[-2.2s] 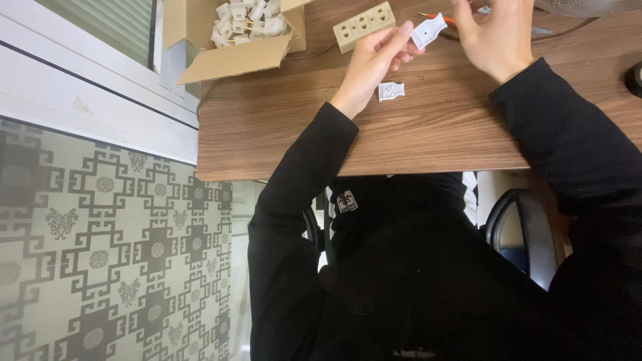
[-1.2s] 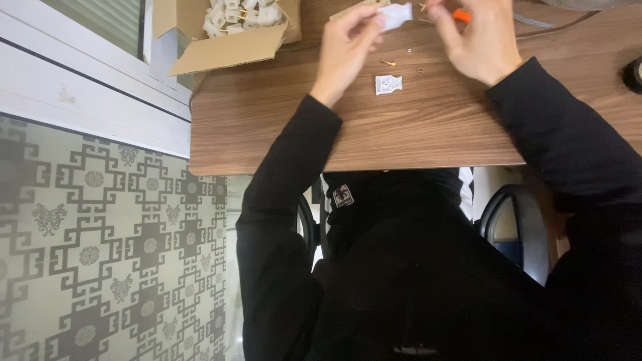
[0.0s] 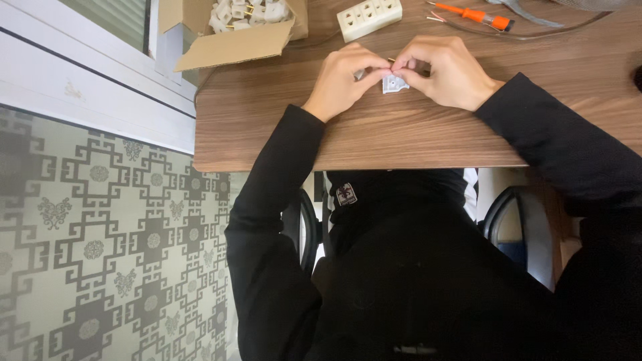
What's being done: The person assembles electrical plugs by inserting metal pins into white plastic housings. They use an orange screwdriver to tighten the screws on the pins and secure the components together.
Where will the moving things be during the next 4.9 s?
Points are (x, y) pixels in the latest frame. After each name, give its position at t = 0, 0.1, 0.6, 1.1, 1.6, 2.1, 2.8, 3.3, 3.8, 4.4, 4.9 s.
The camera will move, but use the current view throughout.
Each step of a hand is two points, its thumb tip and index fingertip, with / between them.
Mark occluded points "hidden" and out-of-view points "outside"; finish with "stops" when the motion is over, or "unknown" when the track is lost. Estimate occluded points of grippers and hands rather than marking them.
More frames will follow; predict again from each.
white plug housing base half: (394, 83) (394, 83) (395, 82) (394, 84) (394, 83) (395, 81) (398, 80) (398, 76) (401, 75) (405, 70) (410, 61)
brass plug pin: (390, 69) (389, 72) (387, 74) hidden hidden hidden hidden hidden hidden hidden (394, 55)
brass plug pin: (391, 59) (391, 59) (391, 59) (391, 59) (391, 59) (391, 59) (395, 58) (399, 60) (402, 56) (407, 46) (409, 41)
left hand: (390, 74)/(392, 70) (389, 79)/(390, 74) (380, 80)/(386, 75) (381, 79)/(379, 79) (381, 80)/(376, 84) (382, 80)/(383, 79) (392, 93)/(388, 79) (392, 89)/(387, 78) (393, 85)/(389, 74) (398, 82)/(392, 68) (405, 76)/(402, 49)
right hand: (396, 74)/(396, 71) (395, 75)/(396, 72) (397, 95)/(394, 75) (399, 93)/(387, 78) (401, 91)/(388, 77) (403, 86)/(401, 77) (402, 66)/(397, 60) (406, 64)/(407, 59) (410, 59)/(418, 58) (413, 50)/(415, 48) (416, 46)/(417, 39)

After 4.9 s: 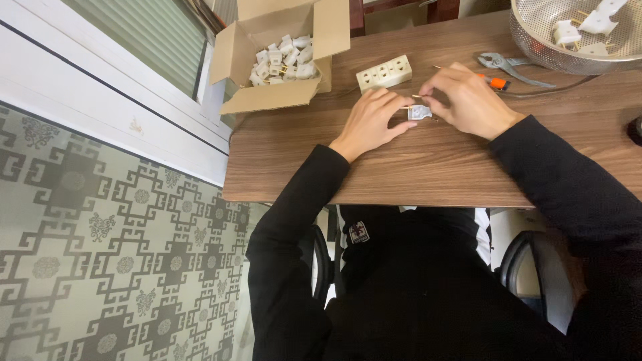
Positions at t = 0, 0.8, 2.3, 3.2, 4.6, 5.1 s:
white plug housing cover half: hidden hidden hidden hidden (368, 111) (397, 102)
brass plug pin: (417, 96) (426, 101) (409, 120) (409, 119) (402, 117) (396, 120)
left hand: (416, 124)/(412, 103) (401, 114)/(400, 112) (406, 119)/(406, 119) (411, 120)/(404, 117) (368, 115)/(372, 100) (395, 106)/(399, 99)
right hand: (424, 100)/(425, 95) (425, 104)/(426, 102) (419, 121)/(412, 118) (416, 120)/(416, 117) (427, 120)/(424, 110) (412, 110)/(410, 94)

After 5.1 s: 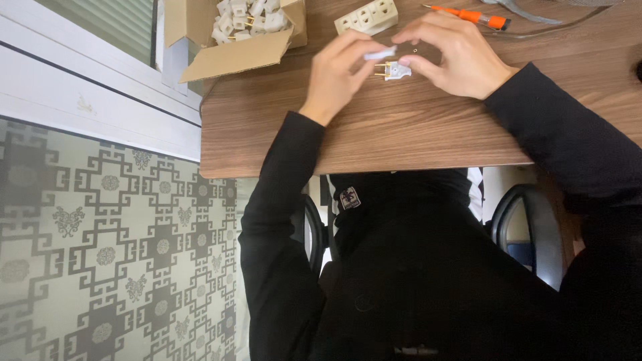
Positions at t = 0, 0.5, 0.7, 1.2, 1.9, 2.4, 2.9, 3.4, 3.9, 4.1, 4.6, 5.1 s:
white plug housing cover half: (380, 53) (397, 64) (402, 62) (398, 68) (390, 68) (396, 44) (398, 43) (402, 32) (402, 39) (402, 48) (397, 55) (400, 61)
white plug housing base half: (398, 70) (398, 70) (398, 70) (395, 75) (390, 74) (394, 51) (396, 50) (399, 40) (401, 44) (402, 55) (398, 62) (401, 69)
brass plug pin: (381, 64) (381, 64) (381, 64) (378, 65) (377, 64) (381, 46) (386, 43) (390, 24) (390, 39) (390, 45) (390, 60) (392, 67)
brass plug pin: (381, 74) (381, 74) (381, 74) (379, 73) (379, 74) (394, 47) (396, 46) hidden hidden hidden (404, 57) (406, 63)
left hand: (379, 58)/(383, 49) (395, 61)/(392, 62) (377, 61)/(382, 49) (384, 84)/(387, 51) (388, 76)/(390, 59) (394, 60)/(390, 33) (390, 55)/(388, 29) (400, 46)/(391, 7) (395, 54)/(397, 36) (401, 61)/(399, 41) (411, 66)/(412, 42) (411, 71)/(413, 49)
right hand: (399, 62)/(396, 42) (395, 69)/(404, 60) (396, 73)/(396, 58) (391, 80)/(390, 69) (396, 79)/(391, 66) (397, 52)/(404, 39) (398, 49)/(406, 39) (396, 44)/(416, 44) (396, 53)/(402, 26) (401, 57)/(409, 51) (391, 70)/(393, 61) (393, 65)/(395, 64)

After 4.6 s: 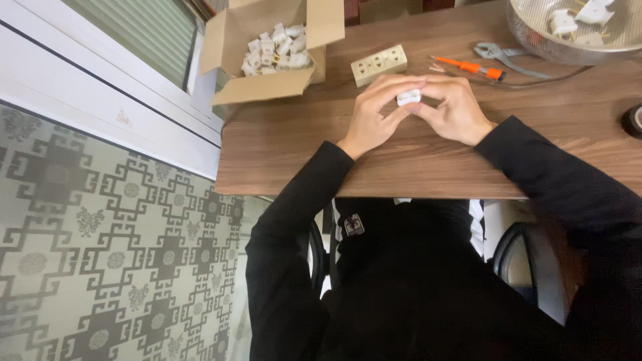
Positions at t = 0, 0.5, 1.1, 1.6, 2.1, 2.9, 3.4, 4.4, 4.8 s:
white plug housing cover half: (408, 95) (411, 101) (384, 75) (389, 77) (392, 81) (403, 85) (402, 83) (406, 84) (409, 88)
white plug housing base half: (409, 101) (412, 107) (385, 78) (392, 80) (395, 84) (406, 88) (405, 85) (409, 85) (410, 91)
tiny metal nut: hidden hidden (423, 93) (421, 92) (425, 96) (415, 86) (411, 87) hidden hidden
left hand: (421, 105)/(422, 86) (421, 109)/(423, 92) (381, 67)/(389, 59) (390, 74)/(394, 78) (397, 80)/(394, 63) (408, 92)/(408, 79) (408, 89)/(407, 73) (410, 96)/(411, 81) (408, 93)/(409, 71)
right hand: (402, 108)/(404, 100) (404, 104)/(406, 103) (432, 90)/(431, 79) (424, 95)/(424, 90) (428, 96)/(430, 95) (418, 85)/(421, 83) (413, 86)/(419, 86) (414, 88)/(419, 86) (411, 92)/(414, 75)

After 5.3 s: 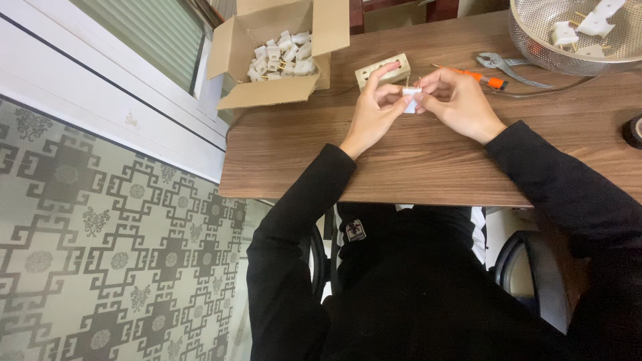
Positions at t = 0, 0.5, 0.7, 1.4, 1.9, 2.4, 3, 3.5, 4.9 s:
white plug housing cover half: (411, 98) (419, 84) (417, 85) (403, 74) (397, 77) (397, 81) (395, 81) (412, 75) (418, 74)
white plug housing base half: (411, 101) (419, 82) (418, 83) (406, 75) (400, 78) (399, 83) (398, 83) (414, 77) (420, 77)
small metal screw: hidden hidden hidden hidden (437, 119) (452, 91) (429, 116) (420, 78) (423, 79)
left hand: (411, 99)/(400, 64) (415, 101)/(416, 87) (414, 102)/(415, 88) (400, 84)/(398, 79) (397, 84)/(397, 79) (395, 82)/(397, 81) (391, 79)/(395, 78) (412, 72)/(411, 70) (418, 78)/(415, 71)
right hand: (414, 97)/(417, 92) (420, 89)/(423, 83) (420, 91)/(424, 86) (446, 139)/(447, 124) (439, 125)/(444, 123) (463, 90)/(453, 92) (431, 119)/(432, 116) (423, 81)/(426, 77) (426, 80)/(429, 77)

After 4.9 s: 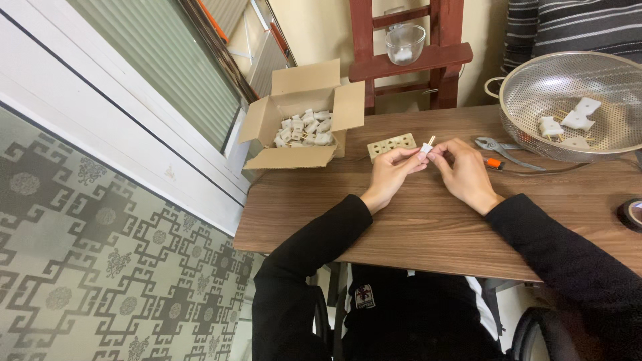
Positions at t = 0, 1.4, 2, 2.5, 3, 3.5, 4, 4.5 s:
white plug housing cover half: (424, 151) (429, 153) (422, 150) (405, 141) stops
white plug housing base half: (426, 153) (430, 155) (424, 152) (407, 143) stops
small metal screw: (429, 155) hidden hidden hidden hidden hidden (414, 145) (415, 146)
orange screwdriver: (488, 161) (488, 161) (478, 156) (473, 153) (470, 154) (454, 143) (443, 151) (444, 152)
left hand: (425, 155)/(422, 149) (427, 158)/(427, 152) (417, 153)/(417, 150) (401, 141)/(404, 143) (402, 140)/(406, 144) (400, 140)/(404, 144) (402, 142)/(407, 144) (405, 144)/(410, 145)
right hand: (431, 156)/(434, 154) (433, 161)/(436, 147) (442, 152)/(443, 137) (473, 157)/(487, 152) (470, 156)/(483, 153) (465, 144)/(466, 141) (447, 155)/(449, 150) (446, 155)/(448, 150)

